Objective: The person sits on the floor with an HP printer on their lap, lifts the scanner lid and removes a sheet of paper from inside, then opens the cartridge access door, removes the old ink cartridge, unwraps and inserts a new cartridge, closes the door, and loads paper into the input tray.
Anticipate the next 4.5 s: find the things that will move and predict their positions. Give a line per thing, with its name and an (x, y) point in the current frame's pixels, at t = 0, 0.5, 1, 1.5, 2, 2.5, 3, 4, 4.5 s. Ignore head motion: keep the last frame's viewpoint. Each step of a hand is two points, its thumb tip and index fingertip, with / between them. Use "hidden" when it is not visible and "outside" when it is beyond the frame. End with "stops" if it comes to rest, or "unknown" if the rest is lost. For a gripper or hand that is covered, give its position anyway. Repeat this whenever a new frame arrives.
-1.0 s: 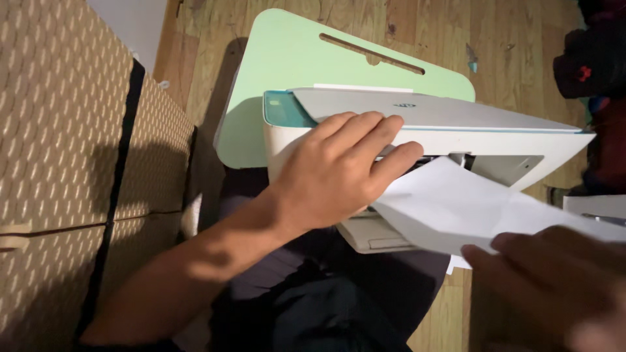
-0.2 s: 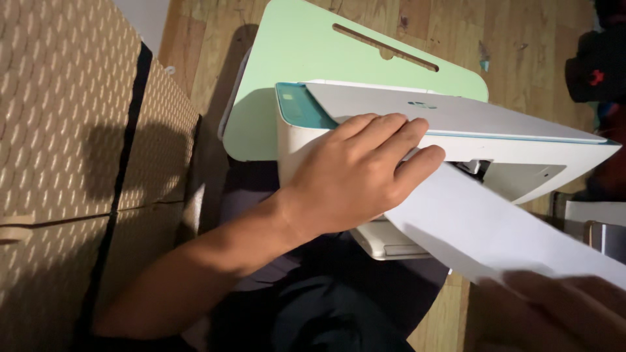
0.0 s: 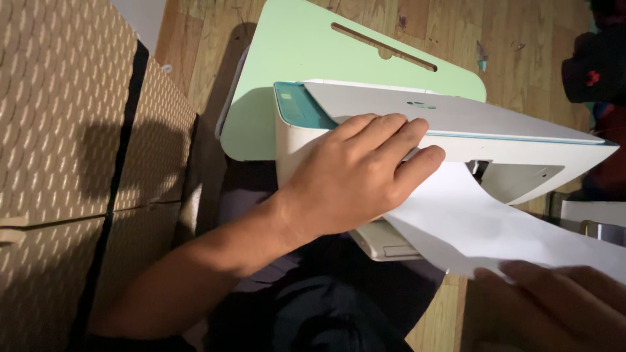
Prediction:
white and teal HP printer: (440, 150) (435, 149) (433, 149) (438, 149) (448, 153) (449, 161) (442, 169) stops
white sheet of paper: (484, 230) (511, 218) (498, 215) (478, 210) (475, 214) (465, 255) (455, 245) (431, 231) (429, 242)
left hand: (413, 158)/(422, 146) (412, 158)/(419, 147) (411, 159)/(419, 147) (408, 159)/(419, 147) (400, 158)/(422, 145) (395, 159)/(419, 127) (386, 171)/(411, 137) (386, 167)/(410, 134) (390, 157)/(410, 132)
right hand: (487, 326)/(484, 274) (497, 324)/(490, 274) (489, 331)/(478, 266) (487, 330)/(484, 244) (500, 318)/(465, 222) (547, 311)/(496, 273) (536, 285)/(474, 254) (509, 274)/(447, 236) (496, 294)/(439, 244)

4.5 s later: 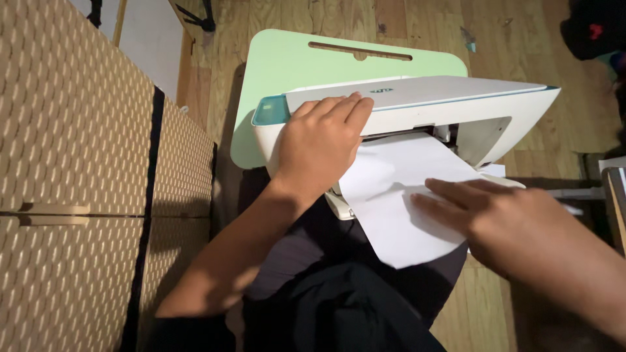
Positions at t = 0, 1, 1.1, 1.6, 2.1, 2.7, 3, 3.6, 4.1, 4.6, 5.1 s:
white sheet of paper: (411, 196) (437, 192) (425, 191) (437, 192) (418, 195) (409, 190) (425, 187) (401, 173) (398, 167) (407, 161) (409, 180)
left hand: (355, 126)/(364, 101) (354, 117)/(363, 99) (354, 119)/(363, 100) (353, 119)/(364, 98) (354, 119)/(364, 100) (353, 119)/(364, 99) (352, 120)/(363, 100) (355, 120)/(364, 100) (354, 121)/(365, 98) (355, 124)/(365, 95) (366, 140)/(366, 94)
right hand: (482, 231)/(419, 195) (502, 234)/(435, 195) (501, 240)/(432, 194) (513, 217)/(444, 190) (496, 236)/(424, 192) (462, 217)/(408, 186) (474, 214)/(415, 181) (449, 195)/(404, 164) (399, 193)/(388, 170) (458, 191)/(442, 150) (543, 145)/(555, 103)

